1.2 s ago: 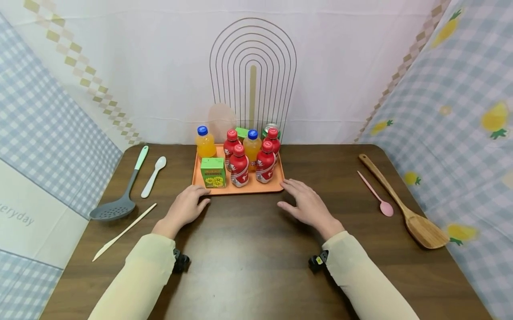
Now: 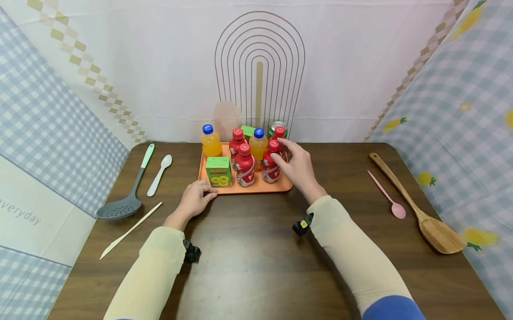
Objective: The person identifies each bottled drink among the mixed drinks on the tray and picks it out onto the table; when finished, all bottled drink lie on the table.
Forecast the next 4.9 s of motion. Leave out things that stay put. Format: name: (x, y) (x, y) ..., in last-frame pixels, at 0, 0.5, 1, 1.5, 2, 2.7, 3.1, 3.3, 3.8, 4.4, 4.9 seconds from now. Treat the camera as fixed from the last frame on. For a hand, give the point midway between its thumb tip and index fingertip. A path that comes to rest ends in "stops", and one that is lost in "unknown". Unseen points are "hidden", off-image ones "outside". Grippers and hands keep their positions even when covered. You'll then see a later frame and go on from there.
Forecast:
red drink bottle: (271, 164) (270, 164) (271, 165) (272, 166) (273, 167) (291, 167) (323, 166) (335, 167) (340, 173) (330, 173) (328, 173)
right hand: (277, 147) (273, 147) (273, 147) (274, 149) (275, 150) (298, 148) (332, 149) (345, 150) (349, 157) (339, 158) (336, 158)

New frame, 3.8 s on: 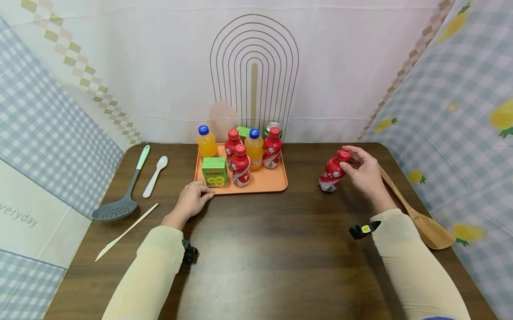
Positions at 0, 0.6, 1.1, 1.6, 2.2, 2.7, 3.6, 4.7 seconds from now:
red drink bottle: (334, 172) (324, 171) (322, 171) stops
right hand: (342, 156) (332, 157) (329, 157) (330, 157) (329, 157) (330, 157) (270, 133) (252, 136)

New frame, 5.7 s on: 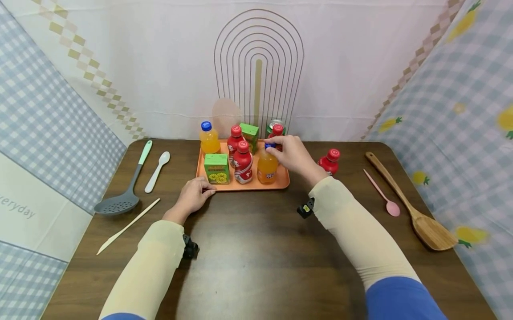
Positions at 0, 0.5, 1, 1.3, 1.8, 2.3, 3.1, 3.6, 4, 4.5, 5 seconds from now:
orange drink bottle with blue cap: (268, 165) (269, 167) (270, 167) (275, 166) (296, 165) (304, 169) (306, 174) (306, 173) stops
right hand: (267, 147) (269, 150) (271, 150) (279, 147) (298, 147) (306, 152) (308, 156) (309, 156) (309, 157) (309, 157) (308, 151)

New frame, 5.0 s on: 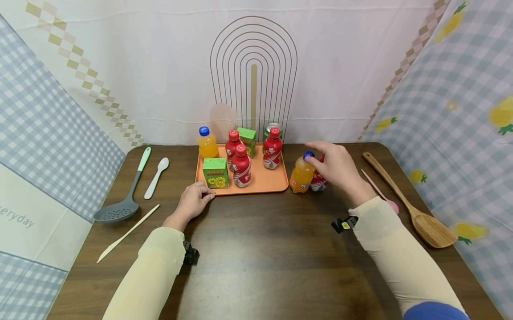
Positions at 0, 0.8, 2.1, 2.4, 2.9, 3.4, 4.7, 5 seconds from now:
red drink bottle: (241, 168) (241, 168) (241, 167) (241, 167) (248, 168) (269, 173) (334, 194) (334, 193)
right hand: (305, 152) (253, 151) (239, 149) (240, 148) (247, 148) (272, 154) (345, 177) (345, 175)

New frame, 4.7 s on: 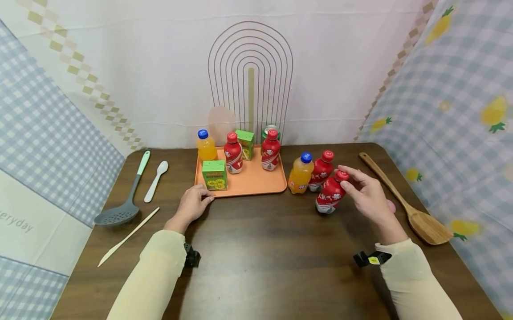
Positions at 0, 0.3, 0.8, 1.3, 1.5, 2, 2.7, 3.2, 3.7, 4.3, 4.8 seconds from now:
right hand: (341, 175) (340, 174) (337, 174) (336, 173) (336, 173) (335, 172) (335, 173) (336, 173) (336, 172) (330, 155) (274, 140)

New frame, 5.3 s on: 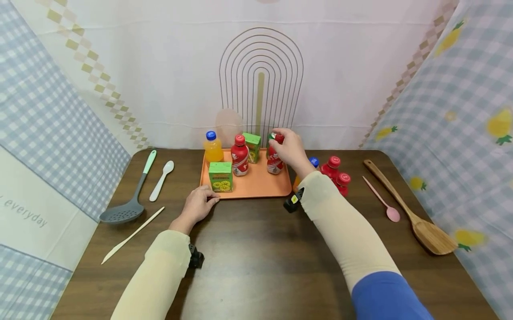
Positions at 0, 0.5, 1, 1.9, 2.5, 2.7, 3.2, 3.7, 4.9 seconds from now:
red drink bottle: (275, 156) (274, 157) (268, 162) (263, 170) (264, 170) (264, 171) (278, 182) (307, 195) (314, 197)
right hand: (272, 135) (274, 136) (268, 142) (262, 151) (263, 152) (264, 153) (281, 164) (311, 177) (317, 179)

